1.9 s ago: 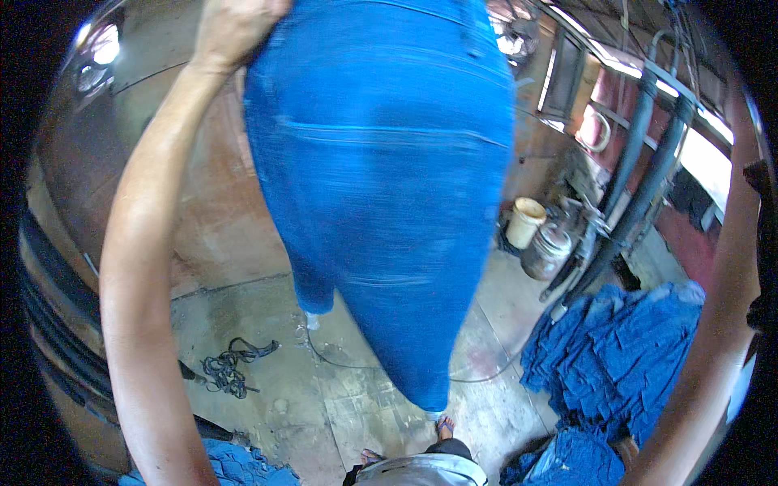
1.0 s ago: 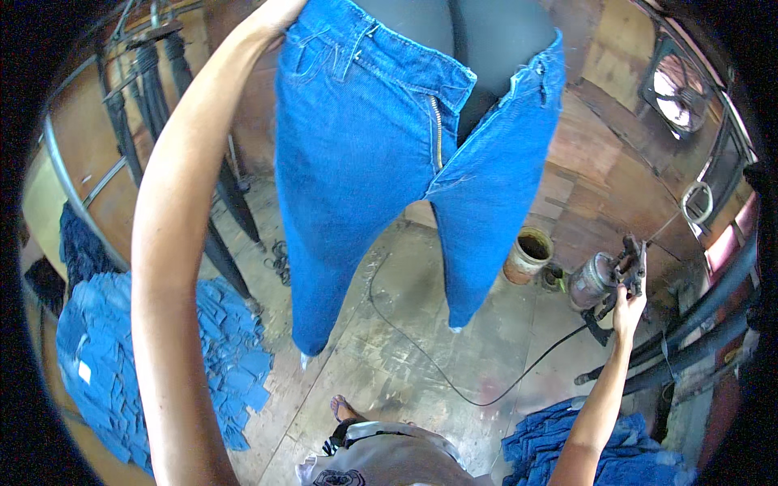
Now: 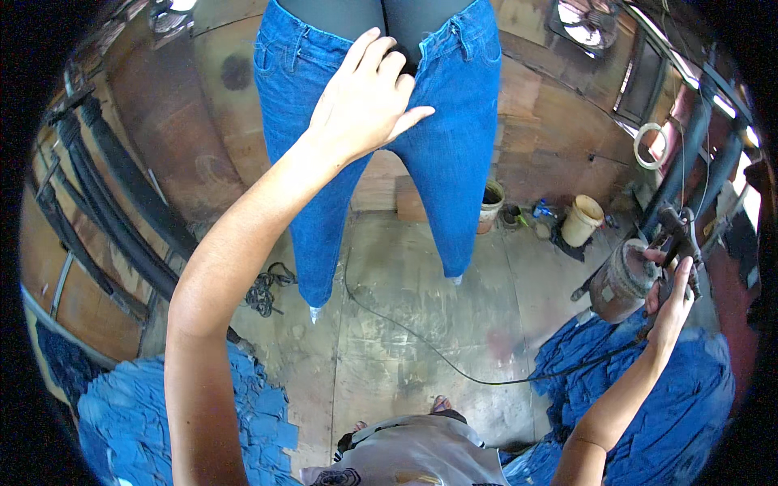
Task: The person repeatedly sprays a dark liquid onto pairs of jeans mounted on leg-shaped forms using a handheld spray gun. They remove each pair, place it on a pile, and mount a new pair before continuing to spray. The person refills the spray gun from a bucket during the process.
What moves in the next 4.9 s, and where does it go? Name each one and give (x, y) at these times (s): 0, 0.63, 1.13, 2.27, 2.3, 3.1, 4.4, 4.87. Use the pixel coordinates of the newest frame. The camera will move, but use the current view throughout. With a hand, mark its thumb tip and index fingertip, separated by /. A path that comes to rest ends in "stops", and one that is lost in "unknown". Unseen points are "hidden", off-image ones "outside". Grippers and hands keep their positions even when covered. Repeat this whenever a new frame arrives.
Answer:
blue jeans: (389, 140) (349, 136) (353, 131) (360, 136) (359, 138) (360, 135) (340, 166) (367, 157)
metal spray gun with canister: (647, 261) (576, 322) (474, 333) (527, 251) (525, 255) (407, 309) (426, 348) (492, 260)
black inflatable leg form: (377, 18) (367, 3) outside (350, 10) (349, 13) outside hidden hidden
left hand: (424, 110)/(400, 83) (405, 103)/(385, 89) (405, 100)/(387, 100) (369, 109)/(352, 99) (368, 108)/(352, 98) (297, 1)/outside (340, 13)/outside (408, 6)/outside
right hand: (685, 258)/(656, 258) (608, 290)/(595, 276) (477, 308)/(490, 291) (556, 269)/(549, 237) (560, 266)/(551, 235) (391, 305)/(401, 276) (415, 334)/(413, 325) (526, 280)/(513, 254)

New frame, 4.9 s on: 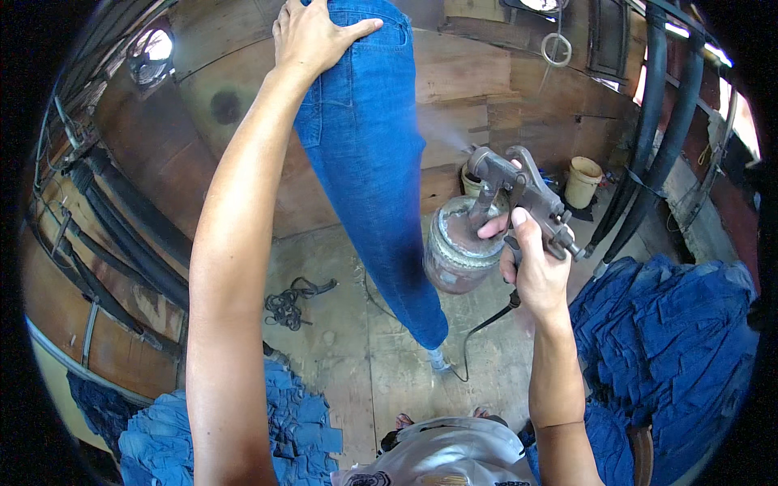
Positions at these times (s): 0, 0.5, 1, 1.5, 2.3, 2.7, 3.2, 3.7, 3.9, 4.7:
blue jeans: (367, 152) (367, 131) (364, 116) (362, 115) (328, 120) (326, 119) (335, 119) (346, 121) (344, 126) (334, 128)
metal spray gun with canister: (489, 219) (487, 333) (495, 203) (492, 162) (439, 135) (445, 245) (440, 187) (430, 219) (426, 265) (414, 286)
left hand: (374, 25)/outside (382, 7)/outside (337, 28)/outside (358, 5)/outside unknown
right hand: (512, 219)/(498, 203) (479, 306)/(474, 287) (481, 194)/(484, 162) (485, 155)/(494, 124) (440, 126)/(447, 100) (432, 210)/(428, 193) (441, 166)/(434, 154) (419, 215)/(415, 197) (398, 252)/(397, 221) (390, 254)/(391, 239)

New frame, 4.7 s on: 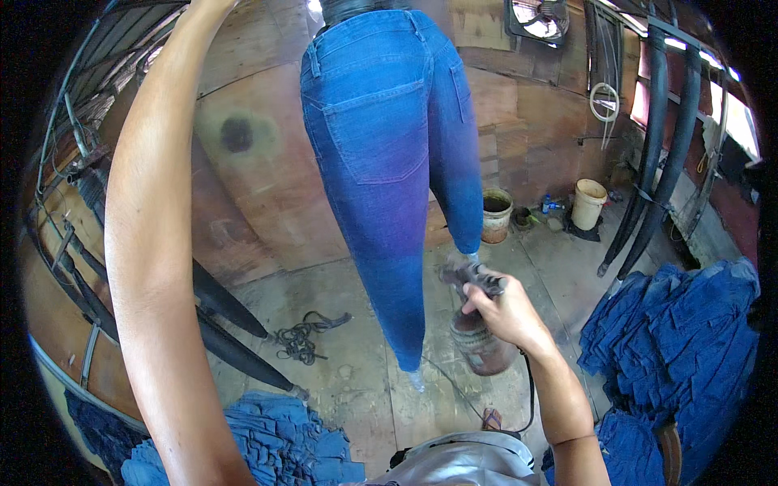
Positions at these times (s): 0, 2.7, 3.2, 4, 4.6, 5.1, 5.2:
blue jeans: (391, 158) (389, 142) (411, 157) (411, 157) (419, 155) (420, 173) (421, 171)
metal spray gun with canister: (477, 316) (586, 183) (587, 200) (598, 187) stops
black inflatable leg form: (362, 6) outside outside stops
left hand: outside outside (291, 6)/(265, 4) (374, 357)/(364, 355) (376, 335)/(389, 339) (372, 334)/(383, 341) (375, 324)/(385, 330)
right hand: (470, 286)/(466, 271) (585, 161)/(581, 170) (597, 184)/(592, 187) (523, 256)/(514, 259) (507, 325)/(498, 334) (510, 328)/(510, 325) (513, 326)/(514, 322)

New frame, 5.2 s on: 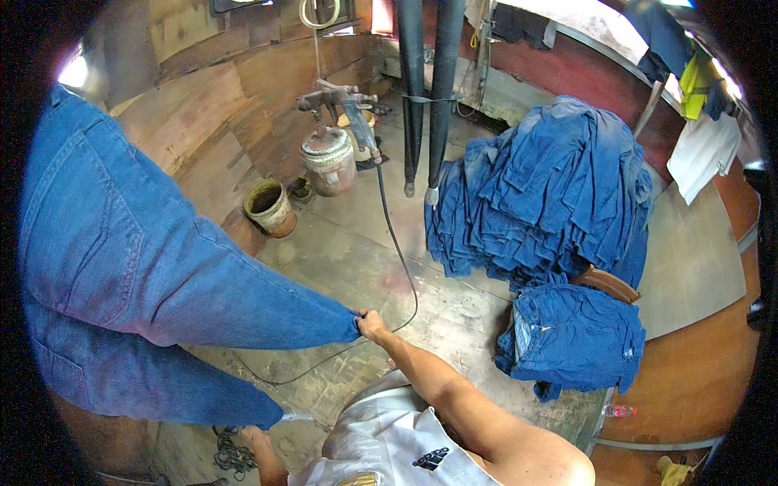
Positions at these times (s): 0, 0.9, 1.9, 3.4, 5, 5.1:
blue jeans: (134, 292) (171, 349) (218, 321) outside hidden hidden
left hand: (251, 412)/(263, 408) (259, 434)/(265, 430) (303, 403)/(315, 402) outside (472, 479)/(468, 484) (500, 439)/(496, 443)
right hand: (354, 318)/(353, 313) (385, 370)/(379, 364) (372, 306)/(367, 302) (490, 453)/(495, 451) (572, 337)/(569, 341) (563, 320)/(561, 322)

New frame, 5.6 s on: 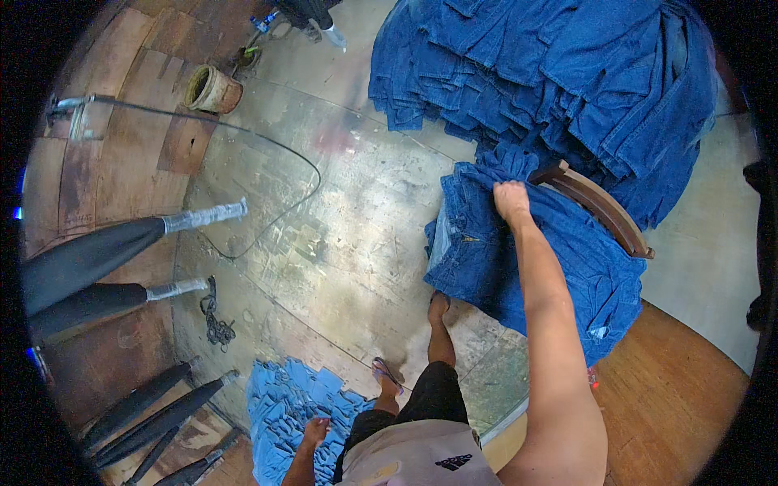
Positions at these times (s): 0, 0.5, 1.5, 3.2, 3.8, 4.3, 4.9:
blue jeans: (523, 253) (455, 355) (338, 308) (230, 271) (96, 293) (67, 305) hidden
left hand: (329, 416)/(330, 419) (310, 361)/(343, 369) (240, 387)/(256, 390) (176, 321)/(183, 320) (69, 336)/(75, 338) (47, 344)/(52, 347) unknown
right hand: (498, 193)/(498, 185) (351, 403)/(349, 395) (273, 292)/(277, 279) (197, 233)/(200, 234) (43, 247)/(51, 246) unknown

